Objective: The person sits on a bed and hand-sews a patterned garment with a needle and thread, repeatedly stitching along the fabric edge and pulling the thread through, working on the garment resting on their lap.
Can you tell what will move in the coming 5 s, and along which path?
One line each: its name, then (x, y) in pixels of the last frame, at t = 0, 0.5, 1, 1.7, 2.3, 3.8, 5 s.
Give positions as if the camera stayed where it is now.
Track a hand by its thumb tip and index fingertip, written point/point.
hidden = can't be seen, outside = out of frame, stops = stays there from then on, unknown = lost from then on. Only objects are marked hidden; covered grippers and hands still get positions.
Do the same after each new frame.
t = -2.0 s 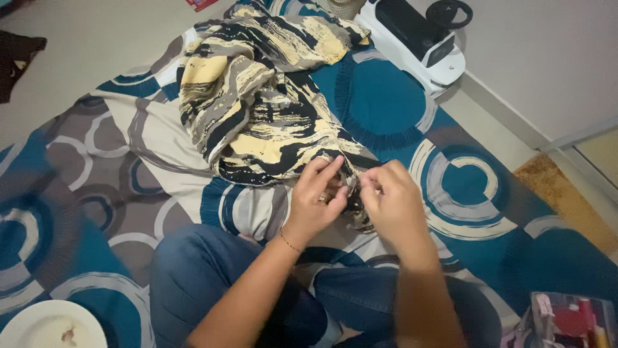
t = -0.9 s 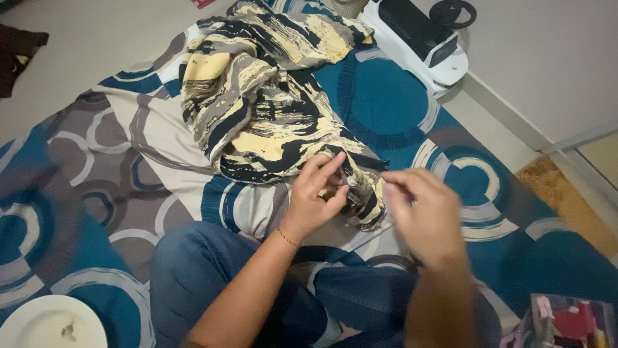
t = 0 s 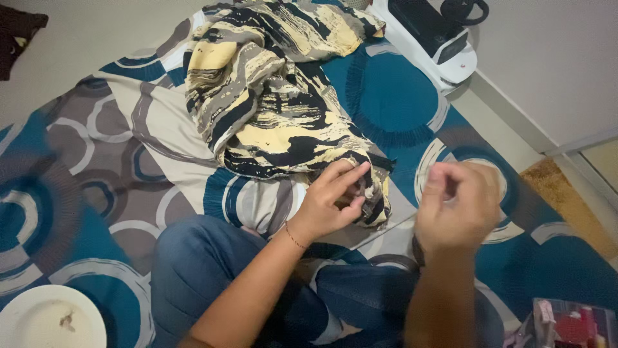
sewing needle with thread: (435, 168) (410, 174) (361, 179) (357, 181) (355, 185) (351, 177) (375, 183)
left hand: (361, 199)/(367, 166) (353, 192)/(353, 159) (348, 183)/(346, 154) (348, 182)/(345, 150) (350, 186)/(349, 156) (346, 181)/(344, 159) (346, 180)/(345, 156)
right hand: (432, 164)/(441, 171) (408, 177)/(406, 160) (367, 182)/(367, 174) (360, 185)/(364, 176) (359, 190)/(360, 183) (356, 181)/(359, 178) (382, 188)/(377, 183)

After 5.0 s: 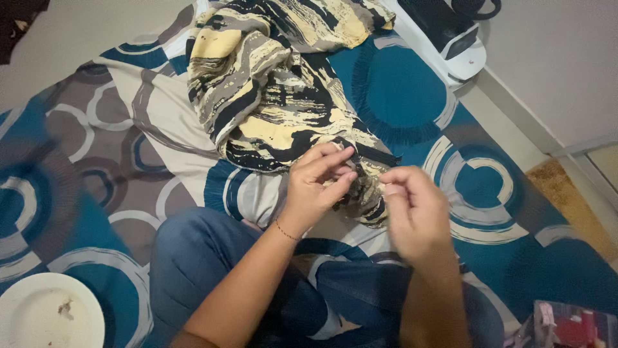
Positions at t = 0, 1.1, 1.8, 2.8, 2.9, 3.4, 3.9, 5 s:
sewing needle with thread: (382, 180) (374, 174) (420, 179) (384, 175) (365, 177) (433, 169) (456, 176) (365, 201)
left hand: (352, 177)/(351, 151) (357, 185)/(361, 156) (356, 186)/(361, 157) (357, 188)/(362, 158) (358, 189)/(363, 160) (358, 187)/(363, 159) (358, 188)/(363, 157) (353, 184)/(354, 149)
right hand: (389, 186)/(384, 180) (375, 182)/(378, 165) (410, 175)/(411, 159) (382, 180)/(388, 170) (364, 184)/(374, 173) (430, 169)/(434, 176) (451, 175)/(456, 154) (365, 209)/(375, 197)

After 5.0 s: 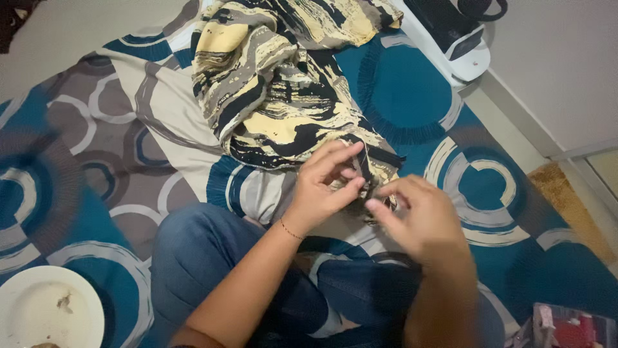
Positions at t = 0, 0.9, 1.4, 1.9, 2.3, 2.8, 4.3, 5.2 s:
sewing needle with thread: (370, 199) (386, 177) (385, 168) (404, 176) (388, 172) (428, 177) hidden (362, 170)
left hand: (359, 183)/(361, 147) (359, 186)/(364, 153) (361, 195)/(372, 159) (359, 193)/(368, 155) (357, 188)/(368, 151) (350, 174)/(356, 137) (355, 178)/(359, 140) (351, 171)/(356, 138)
right hand: (370, 208)/(380, 195) (388, 181)/(390, 174) (390, 177)/(389, 165) (402, 180)/(408, 171) (390, 181)/(391, 178) (438, 185)/(428, 170) (577, 212)/(578, 207) (365, 174)/(368, 169)

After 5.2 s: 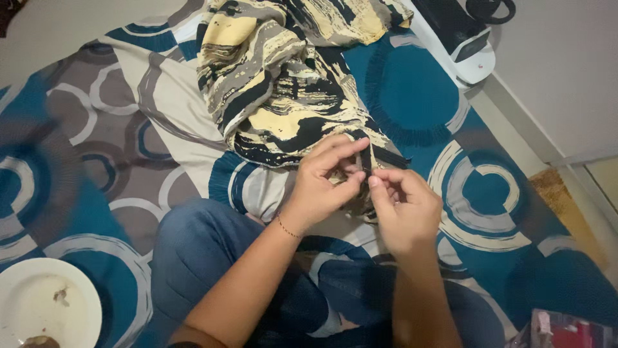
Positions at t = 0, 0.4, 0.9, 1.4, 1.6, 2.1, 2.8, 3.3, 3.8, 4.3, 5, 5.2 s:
sewing needle with thread: (371, 175) (369, 180) (370, 178) (370, 177) (369, 174) (368, 173) (422, 156) (398, 170) (425, 165) (377, 177) (491, 173) (510, 184)
left hand: (360, 176)/(367, 142) (362, 177)/(370, 145) (362, 180)/(372, 150) (363, 181)/(373, 154) (362, 175)/(365, 145) (362, 176)/(364, 159) (363, 180)/(371, 156) (361, 178)/(370, 150) (364, 182)/(376, 155) stops
right hand: (374, 179)/(377, 173) (372, 184)/(374, 180) (373, 185)/(373, 181) (372, 182)/(372, 179) (372, 179)/(372, 178) (371, 179)/(374, 177) (431, 184)/(435, 184) (407, 180)/(411, 170) (433, 167)/(436, 167) (378, 182)/(386, 171) (487, 172)/(489, 175) (507, 176)/(509, 176)

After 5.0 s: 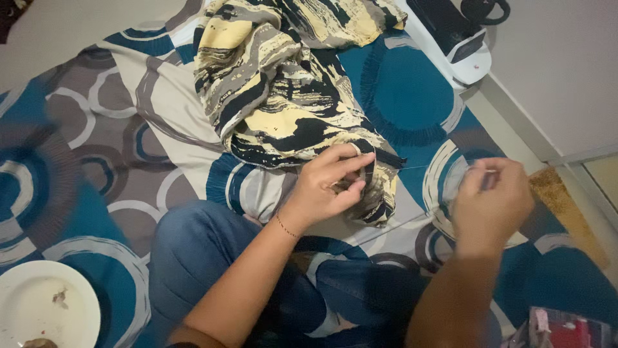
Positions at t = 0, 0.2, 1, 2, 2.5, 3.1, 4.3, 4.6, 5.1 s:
sewing needle with thread: (485, 171) (504, 181) (372, 174) (366, 179) (367, 179) (363, 172) (462, 161) (489, 172) (387, 171)
left hand: (359, 183)/(371, 156) (361, 183)/(372, 157) (356, 176)/(362, 150) (359, 177)/(363, 153) (358, 183)/(368, 161) (357, 176)/(357, 154) (357, 179)/(363, 157) (358, 180)/(365, 157) (358, 184)/(367, 160)
right hand: (481, 170)/(483, 172) (500, 173)/(503, 173) (378, 179)/(380, 172) (368, 183)/(371, 180) (369, 183)/(371, 180) (366, 178)/(368, 176) (505, 170)/(492, 169) (492, 181)/(486, 180) (392, 175)/(397, 172)

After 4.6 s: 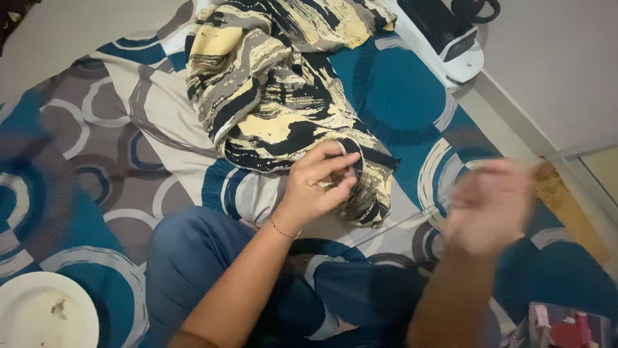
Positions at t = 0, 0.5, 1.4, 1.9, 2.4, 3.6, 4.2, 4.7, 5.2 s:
sewing needle with thread: (478, 169) (378, 171) (383, 170) (467, 166) (376, 178) (356, 175) (359, 178) (356, 175) (356, 174)
right hand: (482, 178)/(475, 177) (384, 175)/(389, 172) (385, 173)/(391, 172) (462, 164)/(464, 168) (383, 181)/(374, 166) (359, 182)/(362, 179) stops

